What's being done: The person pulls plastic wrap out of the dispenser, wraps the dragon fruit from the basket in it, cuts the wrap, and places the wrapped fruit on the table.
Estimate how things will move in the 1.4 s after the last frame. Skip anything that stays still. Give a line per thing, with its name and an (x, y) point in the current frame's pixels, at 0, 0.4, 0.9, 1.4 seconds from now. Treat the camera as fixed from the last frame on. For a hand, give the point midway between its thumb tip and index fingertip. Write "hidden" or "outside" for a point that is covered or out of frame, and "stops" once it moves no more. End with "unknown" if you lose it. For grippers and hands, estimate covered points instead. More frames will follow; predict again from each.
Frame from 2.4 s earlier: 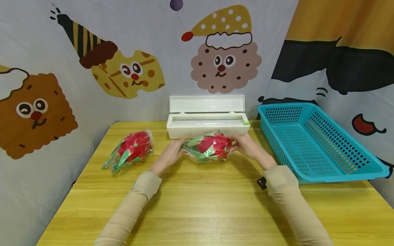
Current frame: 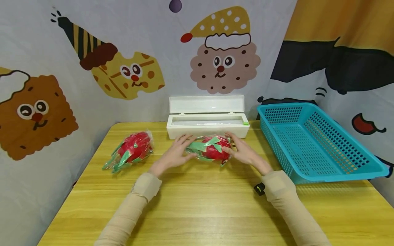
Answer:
right hand: (225, 140) (220, 147) (217, 149) (214, 148)

